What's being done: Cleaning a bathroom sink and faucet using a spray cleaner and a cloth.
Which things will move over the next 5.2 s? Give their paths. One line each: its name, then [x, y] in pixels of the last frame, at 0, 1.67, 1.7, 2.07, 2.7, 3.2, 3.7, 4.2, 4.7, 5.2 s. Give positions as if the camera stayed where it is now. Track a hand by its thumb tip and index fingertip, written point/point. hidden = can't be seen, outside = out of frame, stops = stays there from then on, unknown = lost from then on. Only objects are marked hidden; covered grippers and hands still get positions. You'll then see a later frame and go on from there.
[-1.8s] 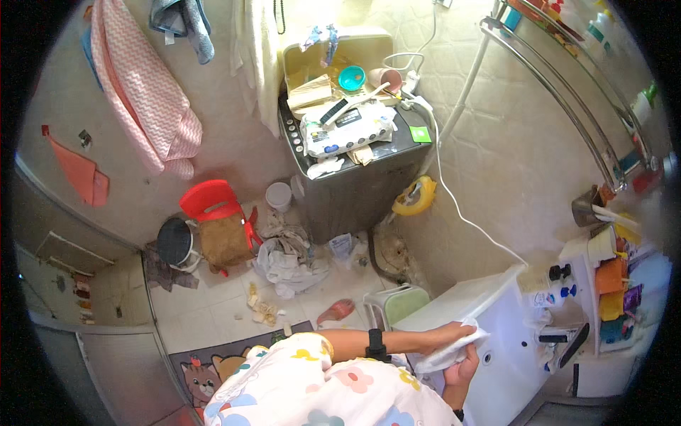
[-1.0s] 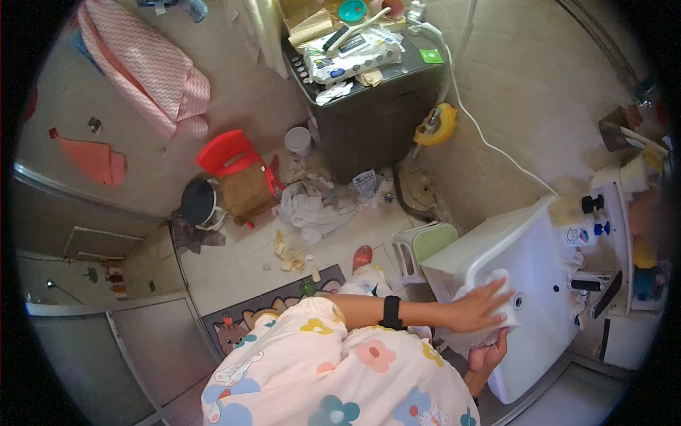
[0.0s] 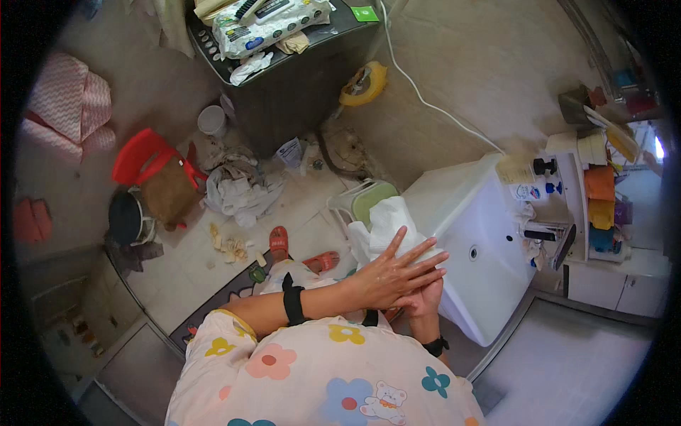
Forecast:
white wipe cloth: [385, 232] [412, 358] [409, 358] [405, 365] [396, 372] [427, 349] [406, 305] [294, 257] [329, 216] [265, 250]
left hand: [419, 306]/[444, 272] [451, 323]/[474, 321] [453, 323]/[475, 322] [452, 327]/[474, 323] [453, 336]/[467, 336] [430, 347]/[448, 336] [393, 308]/[393, 297] [251, 264]/[253, 256] [233, 253]/[229, 240] [260, 258]/[259, 258]
right hand: [438, 260]/[419, 243] [416, 374]/[418, 363] [413, 375]/[415, 364] [408, 381]/[412, 370] [397, 390]/[401, 381] [418, 365]/[421, 352] [419, 305]/[417, 292] [333, 252]/[328, 247] [343, 227]/[341, 224] [281, 216]/[279, 217]

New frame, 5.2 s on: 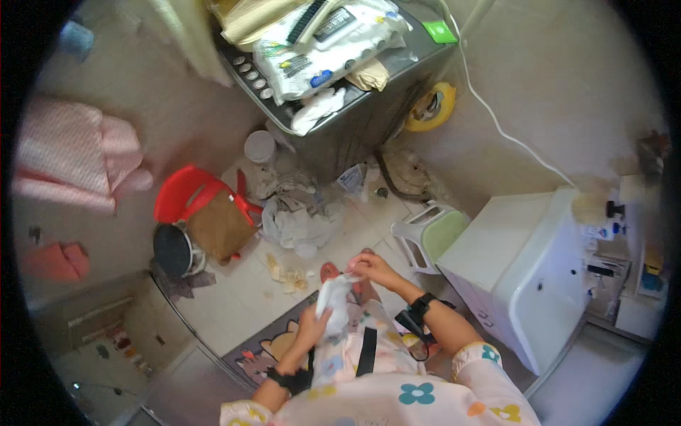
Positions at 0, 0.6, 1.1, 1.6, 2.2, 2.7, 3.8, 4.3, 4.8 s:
white wipe cloth: [334, 302] [285, 329] [297, 315] [313, 281] [443, 209] [427, 186] [323, 110] [300, 130] [321, 137]
clear square bottle with black pump: [379, 191] [379, 185] [387, 208] [449, 228] [523, 285] [532, 260] hidden hidden hidden
left hand: [329, 312]/[327, 310] [283, 336]/[280, 341] [295, 321]/[295, 329] [311, 292]/[311, 289] [424, 228]/[454, 220] [402, 213]/[444, 192] [289, 116]/[305, 114] [277, 137]/[293, 130] [284, 161]/[297, 148]
right hand: [354, 267]/[351, 266] [378, 196]/[383, 187] [391, 222]/[397, 221] [491, 259]/[486, 257] [604, 275]/[589, 267] [498, 303]/[579, 228] unknown

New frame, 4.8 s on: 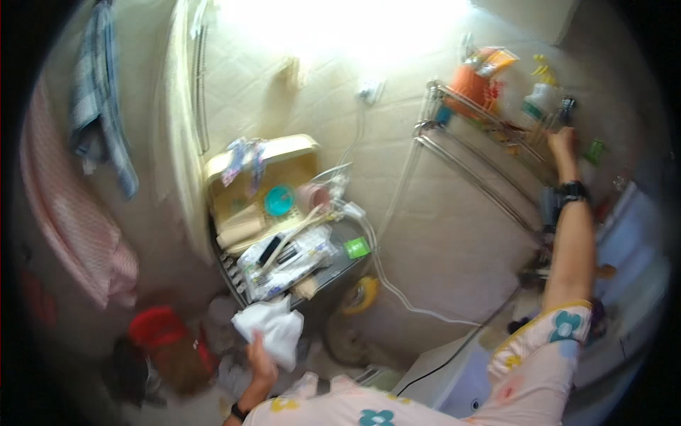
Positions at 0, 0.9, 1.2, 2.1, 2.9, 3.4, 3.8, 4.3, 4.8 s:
white wipe cloth: [271, 328] [222, 388] [220, 400] outside outside outside outside outside outside
left hand: [249, 339]/[257, 332] [200, 385]/[211, 376] [195, 399]/[206, 390] outside/[199, 416] outside outside outside outside outside
right hand: [550, 133]/[568, 132] [376, 292]/[378, 276] [348, 320]/[348, 312] [338, 323]/[336, 319] [317, 375]/[317, 368] [307, 390]/[310, 381] [312, 404]/[314, 397] [347, 417]/[347, 410] [361, 420]/[360, 414]

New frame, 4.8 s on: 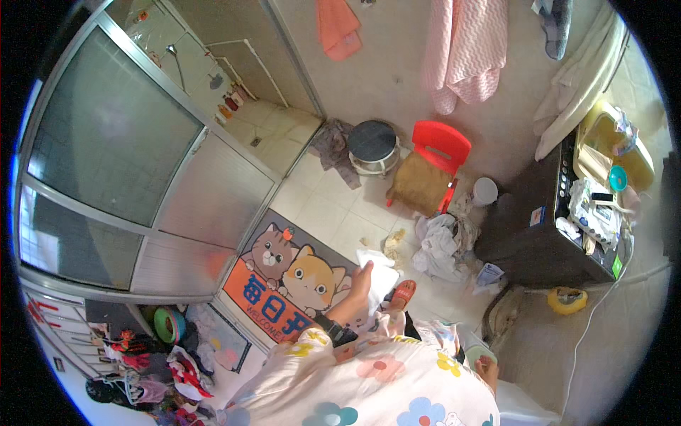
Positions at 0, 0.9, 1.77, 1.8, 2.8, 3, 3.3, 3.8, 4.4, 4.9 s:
white wipe cloth: [379, 279] [352, 286] [346, 293] [344, 293] [358, 290] [377, 282] [387, 271] [387, 256] [369, 269] [344, 269]
left hand: [363, 271]/[376, 274] [349, 272]/[359, 277] [342, 284]/[352, 282] [341, 285]/[351, 283] [360, 285]/[368, 279] [376, 277]/[383, 271] [385, 268]/[393, 262] [388, 254]/[393, 250] [374, 267]/[362, 260] [345, 269]/[337, 269]
right hand: [479, 361]/[482, 357] [461, 387]/[470, 381] [453, 394]/[464, 389] [453, 393]/[463, 388] [438, 396]/[446, 394] [440, 391]/[450, 387] [446, 385]/[452, 384] [441, 361]/[442, 361] [426, 304]/[423, 303] [434, 289]/[436, 287]

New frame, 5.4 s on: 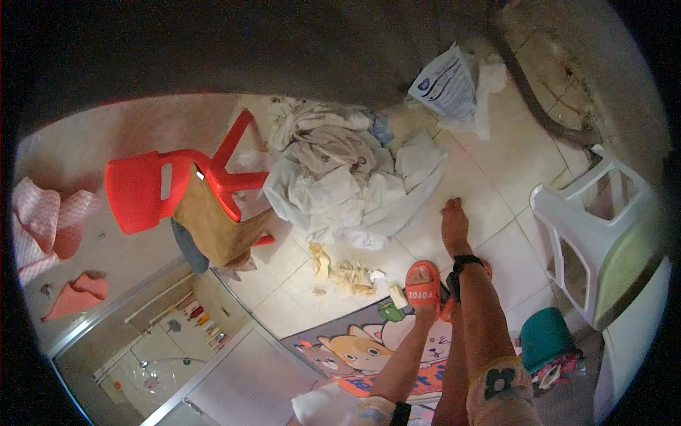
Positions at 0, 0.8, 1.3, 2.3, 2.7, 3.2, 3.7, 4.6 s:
white wipe cloth: [322, 406] [326, 409] [287, 414] [218, 416] [170, 408] outside hidden hidden
small clear plastic cap: [452, 202] [488, 310] outside hidden hidden hidden hidden hidden
left hand: [315, 417]/[317, 416] [318, 418]/[314, 412] [281, 424]/[275, 410] [161, 411]/[152, 378] [165, 417]/[161, 390] outside unknown
right hand: [443, 211]/[447, 203] [472, 275]/[474, 276] [507, 402]/[507, 396] unknown

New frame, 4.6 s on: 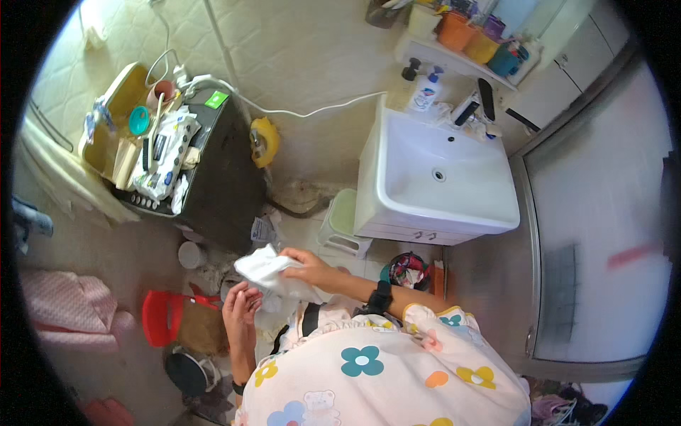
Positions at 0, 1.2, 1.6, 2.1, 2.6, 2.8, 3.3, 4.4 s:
white wipe cloth: [268, 271] [407, 249] [433, 265] [447, 283] [464, 247] hidden hidden hidden
left hand: [240, 294]/[244, 286] [298, 285]/[298, 282] [341, 270]/[341, 268] [364, 268]/[363, 267] [327, 115]/[328, 114] outside outside unknown
right hand: [282, 275]/[277, 266] [413, 262]/[415, 251] [437, 274]/[437, 267] [454, 290]/[456, 282] [482, 265]/[482, 255] [472, 253]/[473, 248] [437, 231]/[449, 227] [443, 237]/[455, 233]

